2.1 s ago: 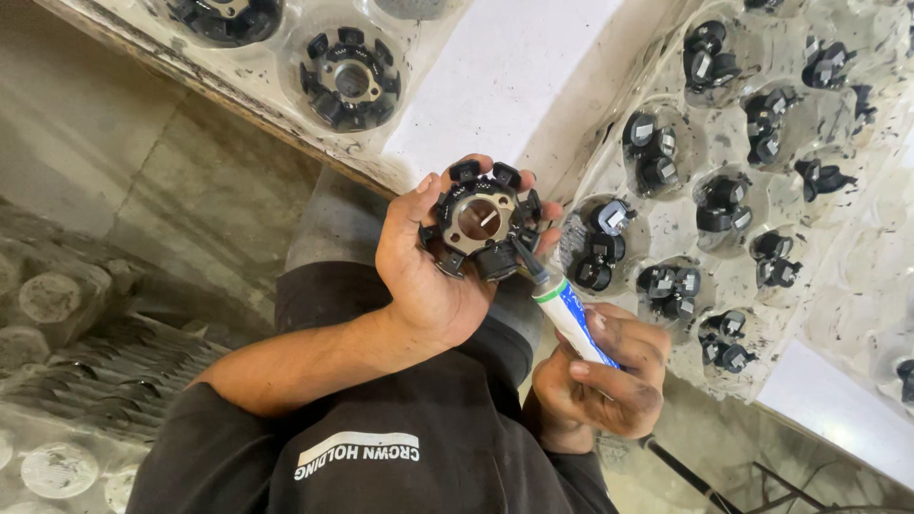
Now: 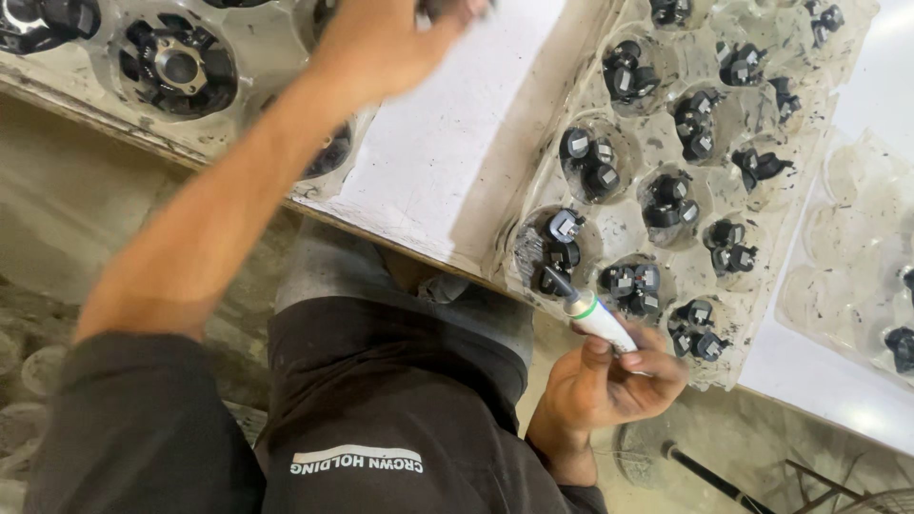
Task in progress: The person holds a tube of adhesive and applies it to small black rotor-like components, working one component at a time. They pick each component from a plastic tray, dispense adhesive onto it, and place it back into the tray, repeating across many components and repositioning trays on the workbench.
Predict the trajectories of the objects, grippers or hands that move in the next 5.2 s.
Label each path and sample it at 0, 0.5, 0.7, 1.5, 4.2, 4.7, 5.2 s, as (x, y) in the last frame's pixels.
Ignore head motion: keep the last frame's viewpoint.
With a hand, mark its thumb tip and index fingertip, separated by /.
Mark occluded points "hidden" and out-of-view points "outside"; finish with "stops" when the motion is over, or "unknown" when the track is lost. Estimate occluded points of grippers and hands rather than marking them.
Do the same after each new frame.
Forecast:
white and blue adhesive tube: (598, 321) (538, 310) (529, 333) (524, 346) (547, 325) (527, 310) (590, 240)
black stator ring with metal hub: (446, 7) (414, 211) (428, 253) (444, 260) hidden hidden hidden
black stator ring with metal hub: (179, 66) (179, 66) (179, 66) (179, 66) (179, 66) (196, 70) (207, 78)
left hand: (467, 44)/(450, 46) (396, 218)/(426, 160) (419, 273)/(446, 230) (431, 255)/(463, 231) unknown
right hand: (601, 338)/(634, 355) (545, 321)/(583, 348) (542, 333)/(570, 368) (530, 333)/(550, 381) (550, 328)/(584, 360) (530, 317)/(564, 345) (600, 258)/(638, 262)

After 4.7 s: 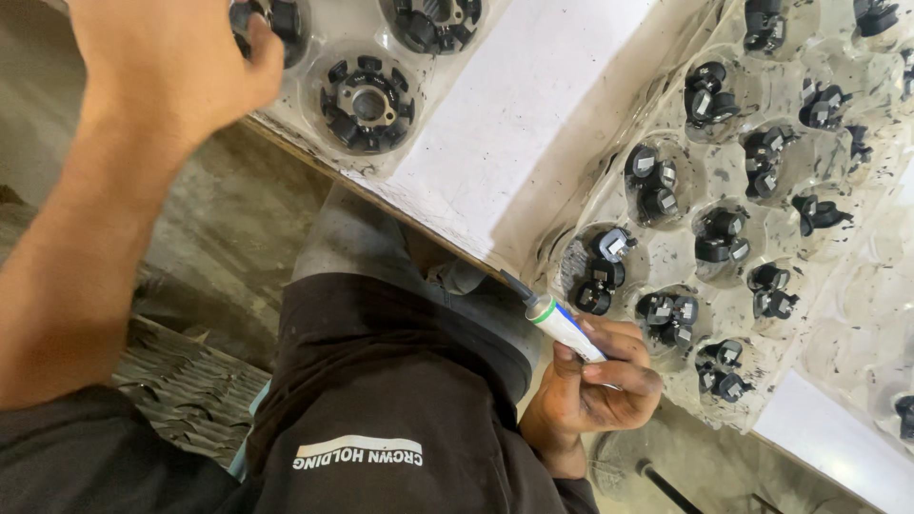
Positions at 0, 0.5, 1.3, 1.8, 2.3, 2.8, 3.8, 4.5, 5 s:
white and blue adhesive tube: (563, 328) (644, 269) (580, 267) (567, 281) (570, 285) (573, 276) (560, 286) (581, 305) (570, 294)
black stator ring with metal hub: (269, 26) (290, 42) (489, 195) (485, 214) (483, 200) (454, 195) (461, 206) (290, 66) (240, 49)
left hand: (237, 37)/(235, 25) (303, 67)/(271, 61) (481, 186)/(519, 133) (495, 210)/(528, 156) (488, 187)/(521, 149) (404, 142)/(458, 108) (419, 153)/(478, 149) (243, 42)/(325, 43) unknown
right hand: (566, 337)/(596, 370) (653, 291)/(689, 301) (574, 268)/(615, 309) (569, 277)/(594, 326) (573, 275)/(597, 327) (565, 281)/(605, 323) (559, 283)/(582, 328) (572, 297)/(603, 347) (559, 293)/(599, 337)

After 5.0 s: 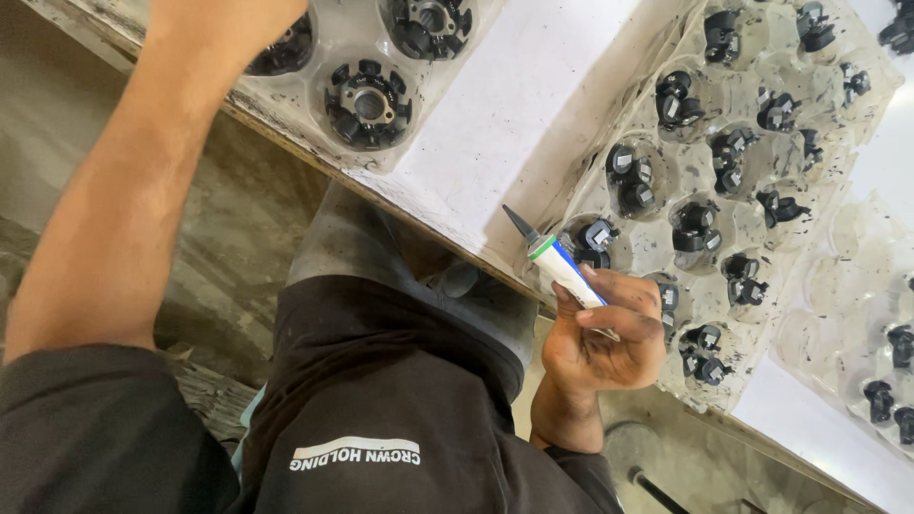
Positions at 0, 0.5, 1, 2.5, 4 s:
white and blue adhesive tube: (566, 274) (614, 285) (577, 294) (543, 320) (543, 308)
black stator ring with metal hub: (294, 40) (250, 29) stops
black stator ring with metal hub: hidden hidden (397, 119) (462, 208) (458, 211)
right hand: (556, 274)/(594, 313) (612, 299)/(653, 328) (577, 302)/(624, 327) (544, 308)/(577, 358) (542, 303)/(574, 345)

